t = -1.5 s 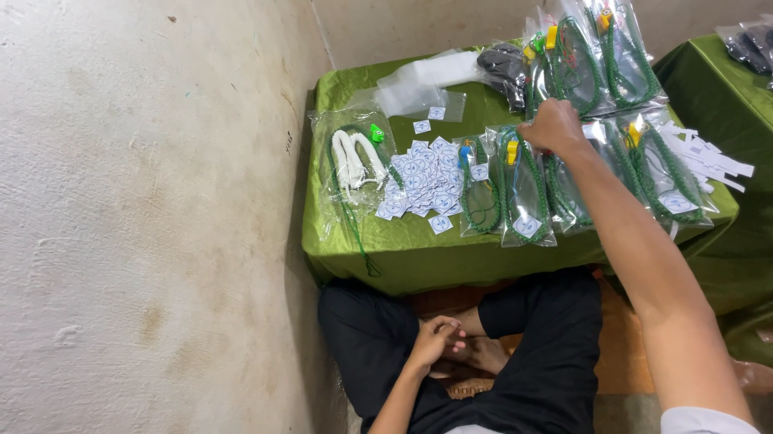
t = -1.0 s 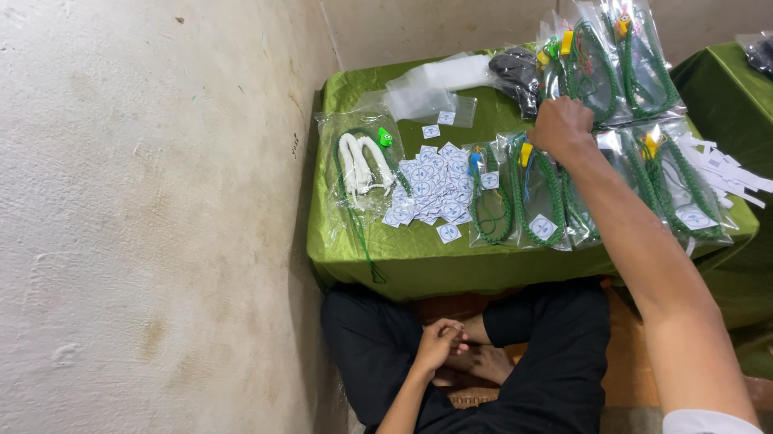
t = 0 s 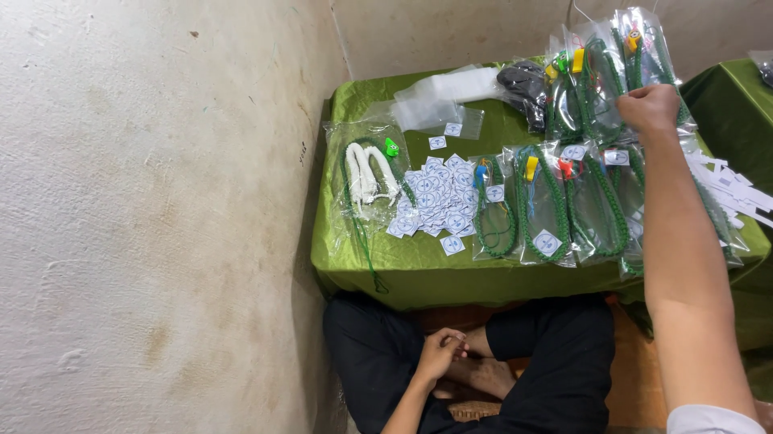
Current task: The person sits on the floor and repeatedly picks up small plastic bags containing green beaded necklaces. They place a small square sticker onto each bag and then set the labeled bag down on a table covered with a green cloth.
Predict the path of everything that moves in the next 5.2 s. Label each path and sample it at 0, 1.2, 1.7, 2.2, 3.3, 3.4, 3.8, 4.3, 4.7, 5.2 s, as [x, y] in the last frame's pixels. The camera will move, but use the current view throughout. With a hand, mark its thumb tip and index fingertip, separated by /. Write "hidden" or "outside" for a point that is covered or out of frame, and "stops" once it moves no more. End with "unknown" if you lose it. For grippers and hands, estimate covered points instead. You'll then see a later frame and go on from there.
clear bag with green cord and yellow whistle: [601, 88] [443, 246] [420, 294] [435, 312] [437, 315] [438, 315] [442, 318] [443, 322] [449, 330] [456, 333]
small square white label: hidden hidden hidden hidden [447, 252] [449, 256] [456, 283] [448, 292] [457, 309] [462, 319]
left hand: [459, 338]/[466, 337] [451, 277]/[450, 254] [428, 302]/[431, 278] [442, 335]/[446, 308] [446, 342]/[450, 318] [446, 342]/[451, 318] [449, 345]/[454, 325] [449, 344]/[455, 327] [455, 348]/[461, 333] [460, 353]/[466, 336]
right hand: [624, 104]/[627, 104] [457, 287]/[455, 254] [464, 226]/[468, 214] [462, 221]/[459, 208] [454, 244]/[448, 239] [454, 247]/[449, 243] [458, 269]/[449, 267] [451, 256]/[441, 267] [477, 307]/[462, 272] [480, 317]/[453, 292]

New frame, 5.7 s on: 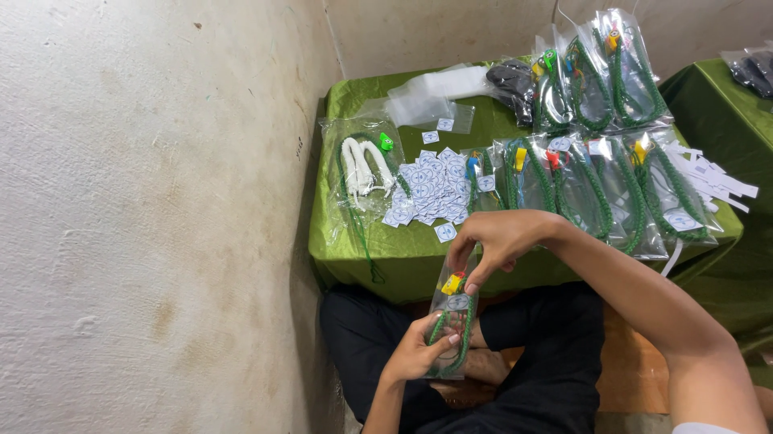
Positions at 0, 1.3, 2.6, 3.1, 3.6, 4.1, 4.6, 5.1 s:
clear bag with green cord and yellow whistle: [453, 316] [446, 309] [459, 296] [457, 287] [464, 280] [452, 285] [451, 292] [450, 297]
small square white label: [458, 303] [451, 295] [461, 329] [453, 323] [444, 318] [436, 313] stops
left hand: [456, 340]/[461, 328] [454, 335]/[459, 320] [453, 299]/[448, 265] [443, 291]/[439, 268] [451, 302]/[442, 275] [447, 277]/[434, 245] [451, 283]/[448, 266] [452, 279]/[451, 264]
right hand: [474, 294]/[461, 276] [460, 223]/[452, 205] [488, 290]/[475, 280] [484, 285]/[477, 270] [486, 282]/[474, 266] [484, 280]/[478, 258] [475, 284]/[473, 277] [467, 304]/[464, 287]

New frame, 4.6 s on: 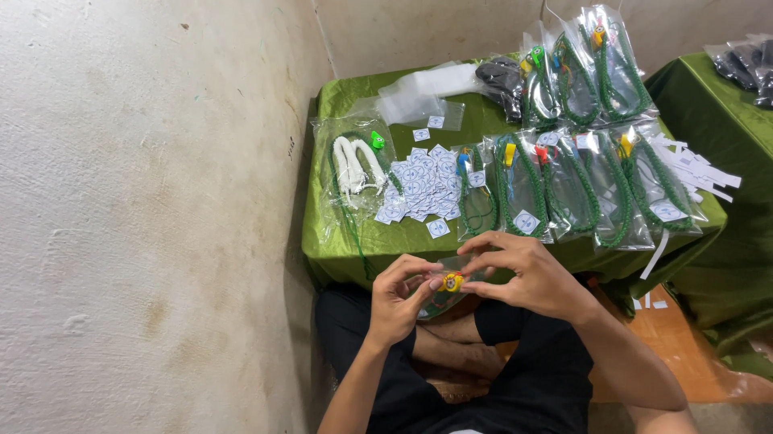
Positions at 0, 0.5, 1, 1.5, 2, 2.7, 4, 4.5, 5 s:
clear bag with green cord and yellow whistle: [444, 289] [443, 295] [434, 282] [432, 284] [436, 280] [434, 278] [442, 284] [438, 288] [443, 307]
small square white label: [428, 310] [426, 308] [425, 307] [424, 312] [433, 308] hidden [441, 316] [441, 330] [441, 344]
left hand: [445, 280]/[441, 264] [445, 276]/[444, 262] [420, 256]/[418, 256] [418, 256]/[413, 256] [420, 260]/[422, 258] [422, 270]/[422, 261] [427, 270]/[427, 253] [426, 271]/[428, 271] [429, 267]/[432, 264]
right hand: [467, 281]/[465, 274] [460, 301]/[457, 284] [458, 267]/[468, 256] [459, 263]/[454, 262] [469, 257]/[459, 258] [464, 268]/[463, 260] [471, 259]/[465, 252] [467, 263]/[461, 266] [469, 271]/[465, 265]

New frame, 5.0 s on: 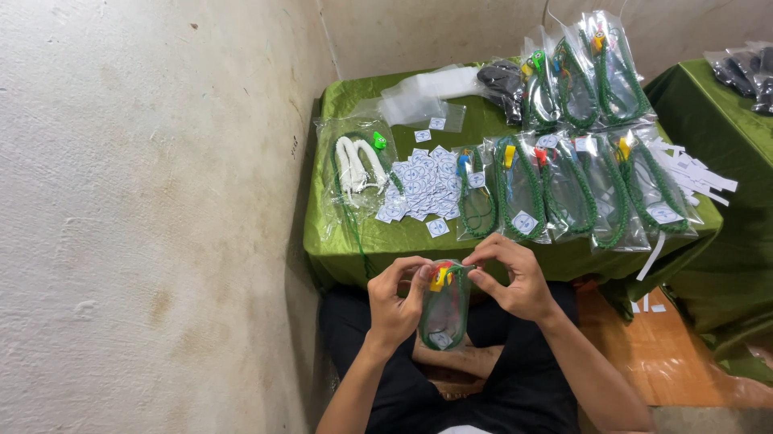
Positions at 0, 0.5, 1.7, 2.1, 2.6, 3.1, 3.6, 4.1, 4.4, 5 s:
clear bag with green cord and yellow whistle: [443, 304] [449, 297] [481, 194] [481, 193] [474, 194] stops
small square white label: [441, 340] [446, 339] [479, 224] stops
clear bag with green cord and green whistle: [543, 90] [543, 90] [543, 90] [543, 90] [543, 90] [543, 90] [543, 90] [535, 87] [532, 93] [524, 96]
left hand: [429, 266]/[433, 263] [433, 250]/[437, 247] [483, 238]/[460, 213] [476, 237]/[458, 212] [436, 227]/[434, 223] stops
right hand: [469, 270]/[465, 264] [457, 272]/[465, 250] [487, 153]/[492, 146] [484, 150]/[489, 146] [553, 98]/[569, 90] [531, 128]/[548, 113] [534, 123]/[545, 126] [525, 108]/[538, 112] [539, 115]/[563, 102] [532, 116]/[555, 106]

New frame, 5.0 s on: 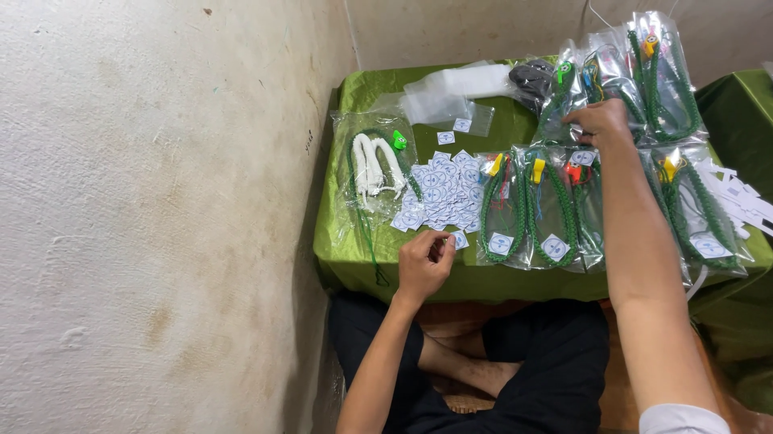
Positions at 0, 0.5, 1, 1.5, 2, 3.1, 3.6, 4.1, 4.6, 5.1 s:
clear bag with green cord and green whistle: [560, 99] [551, 72] [495, 221] [460, 298] [470, 323] [469, 336] [470, 340] [468, 341] [458, 340] [457, 340]
small square white label: hidden hidden hidden hidden hidden hidden hidden hidden [441, 167] [472, 284]
left hand: [452, 237]/[452, 239] [454, 239]/[452, 240] [479, 292]/[469, 243] [481, 322]/[475, 326] [472, 350]/[478, 347] [474, 354]/[479, 345] [474, 358]/[478, 349] [473, 360]/[477, 352] [466, 355]/[469, 351] [465, 358]/[472, 343]
right hand: [564, 118]/[588, 109] [558, 103]/[574, 76] [493, 273]/[498, 237] [492, 306]/[494, 255] [497, 316]/[484, 284] [437, 192]/[436, 174] [443, 185]/[443, 179] [449, 182]/[437, 167] [448, 171]/[444, 165] [478, 281]/[476, 271]

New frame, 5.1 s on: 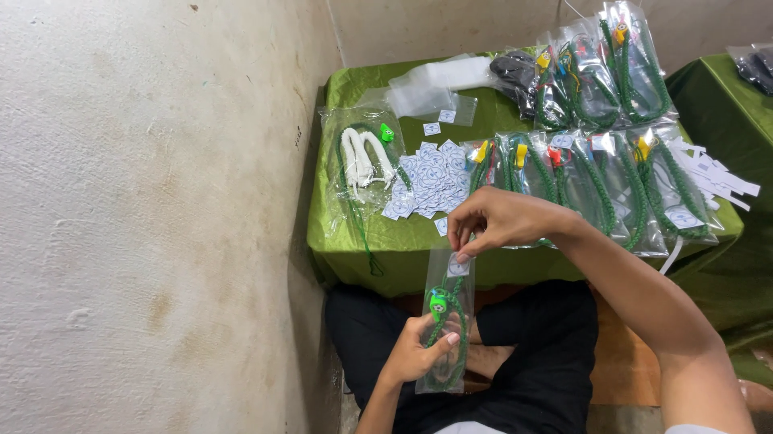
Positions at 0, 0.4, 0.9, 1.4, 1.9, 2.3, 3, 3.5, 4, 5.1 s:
clear bag with green cord and green whistle: [446, 319] [450, 322] [447, 309] [440, 303] [442, 311] [447, 293] [448, 302] [447, 290] [452, 296] [628, 247]
small square white label: [458, 265] [460, 294] [457, 292] [450, 297] [444, 301] [453, 292] [455, 299] [455, 292] [459, 288] [635, 178]
left hand: [456, 338]/[462, 325] [459, 340]/[465, 331] [455, 333]/[453, 336] [452, 321]/[453, 304] [448, 326]/[451, 314] [441, 307]/[432, 282] [435, 305]/[434, 296] [429, 294]/[432, 277] [440, 290]/[439, 281] [454, 288]/[460, 285]
right hand: [464, 262]/[462, 253] [461, 280]/[452, 284] [461, 246]/[444, 243] [471, 280]/[480, 268] [463, 306]/[461, 280] [475, 294]/[480, 297] [478, 300]/[471, 292] [478, 289]/[473, 274] [479, 284]/[478, 278] [647, 189]/[652, 169]

